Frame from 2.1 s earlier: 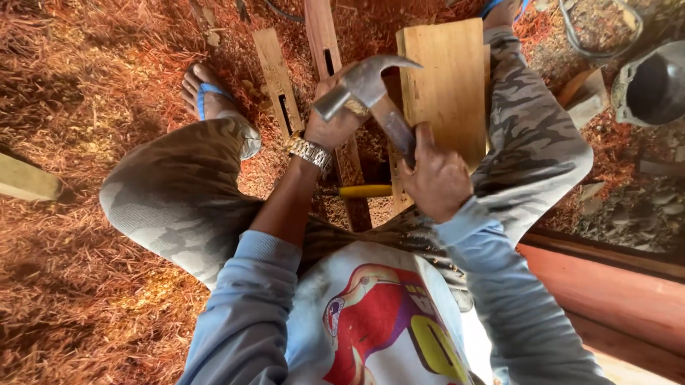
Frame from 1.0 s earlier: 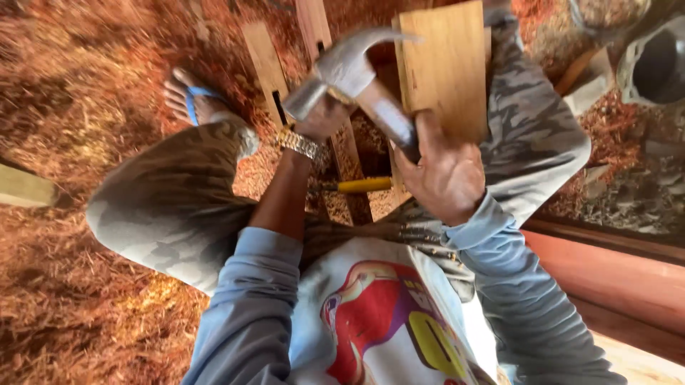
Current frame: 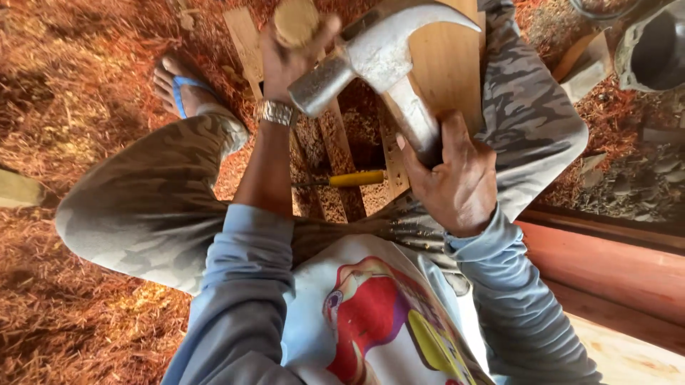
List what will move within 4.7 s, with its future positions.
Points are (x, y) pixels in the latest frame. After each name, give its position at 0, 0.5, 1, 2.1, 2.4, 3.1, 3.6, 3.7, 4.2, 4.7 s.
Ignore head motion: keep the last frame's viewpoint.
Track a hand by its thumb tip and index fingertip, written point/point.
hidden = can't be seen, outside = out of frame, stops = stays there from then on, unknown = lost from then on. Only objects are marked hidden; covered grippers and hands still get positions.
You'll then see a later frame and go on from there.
claw hammer: (402, 94) (416, 91) (395, 107) (358, 104) (367, 94) (368, 87) (369, 91) (371, 95) (363, 95) (360, 100)
wooden-handled chisel: (298, 26) (307, 69) (317, 56) (333, 97) (338, 87) (338, 83) (337, 83) (341, 89) (326, 93) (299, 60)
left hand: (303, 30)/(312, 20) (339, 79)/(318, 41) (345, 70)/(324, 25) (364, 78)/(363, 59) (351, 67)/(351, 54) (361, 63)/(357, 50) (352, 74)/(348, 56) (348, 73)/(348, 57) (349, 86)/(328, 58) (324, 75)/(324, 58)
right hand: (404, 141)/(439, 131) (402, 146)/(436, 138) (397, 152)/(430, 135) (399, 149)/(412, 117) (405, 141)/(418, 109) (402, 127)/(415, 100) (404, 124)/(421, 107) (402, 134)/(418, 112) (392, 131)/(406, 107) (385, 151)/(387, 133)

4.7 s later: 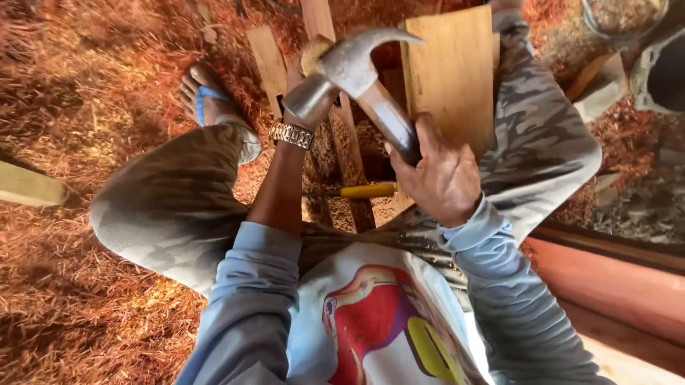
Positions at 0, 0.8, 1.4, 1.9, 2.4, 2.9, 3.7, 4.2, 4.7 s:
claw hammer: (376, 101) (384, 80) (413, 109) (377, 94) (404, 94) (411, 90) (417, 57) (381, 58) (417, 77)
wooden-handled chisel: (315, 58) (350, 79) (347, 79) (347, 93) (327, 103) (334, 49) (340, 67) (344, 71) (359, 80)
left hand: (339, 74)/(340, 57) (373, 84)/(369, 73) (371, 93)/(364, 82) (369, 78)/(355, 60) (363, 102)/(358, 80) (364, 75)/(351, 56) (346, 68)/(369, 50) (349, 85)/(347, 45) (378, 79)/(369, 64)
right hand: (398, 153)/(402, 135) (414, 132)/(434, 112) (417, 132)/(443, 109) (403, 132)/(422, 99) (420, 137)/(434, 111) (415, 136)/(443, 118) (428, 104)/(461, 71) (423, 118)/(436, 102) (428, 123)/(453, 99)

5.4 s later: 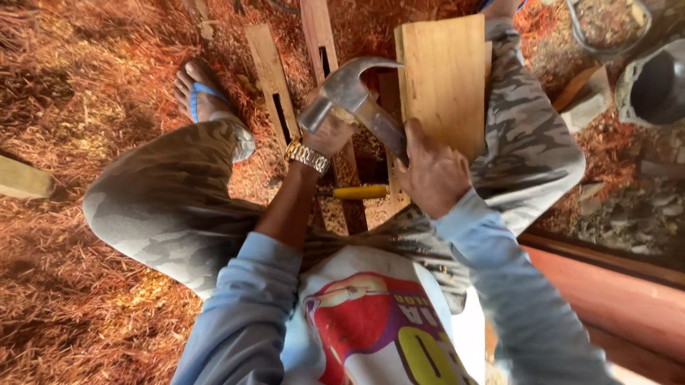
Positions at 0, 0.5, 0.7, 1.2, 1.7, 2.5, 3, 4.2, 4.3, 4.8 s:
claw hammer: (371, 114) (374, 116) (415, 126) (452, 184) (398, 145) (512, 156) (494, 159) (480, 158) stops
wooden-handled chisel: (342, 113) (343, 115) (342, 92) (357, 107) (301, 3) (332, 158) (346, 184) stops
yellow-handled chisel: (346, 192) (346, 192) (346, 192) (346, 192) (346, 192) hidden hidden (294, 70) (294, 72) (316, 79)
left hand: (362, 104)/(359, 91) (378, 98)/(361, 68) (375, 104)/(356, 68) (373, 112)/(364, 88) outside (392, 175)/(396, 146) (380, 201)/(380, 182) (324, 57)/(321, 55) (326, 57)/(323, 58) (351, 66)/(337, 69)
right hand: (400, 159)/(414, 125) (399, 160)/(419, 126) (408, 156)/(442, 126) (398, 157)/(416, 128) (411, 173)/(423, 162) (479, 193)/(498, 193) (471, 198)/(490, 198) (463, 195)/(485, 199) (461, 196)/(483, 199) (460, 197)/(483, 204)

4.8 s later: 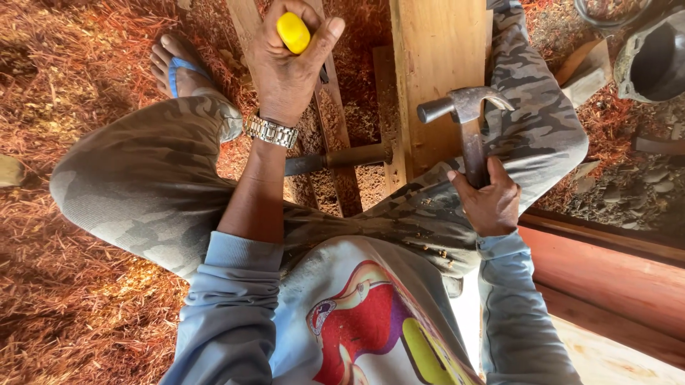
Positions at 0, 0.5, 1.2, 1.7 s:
claw hammer: (471, 134) (457, 126) (366, 92) (360, 103)
yellow-handled chisel: (294, 36) (303, 51) (332, 90) hidden
left hand: (334, 24)/(319, 28) (344, 37)/(332, 48) (354, 88)/(353, 76) (368, 86)/(374, 63)
right hand: (452, 173)/(476, 179) (434, 164)/(463, 159) (404, 137)/(421, 123) (396, 143)/(413, 123)

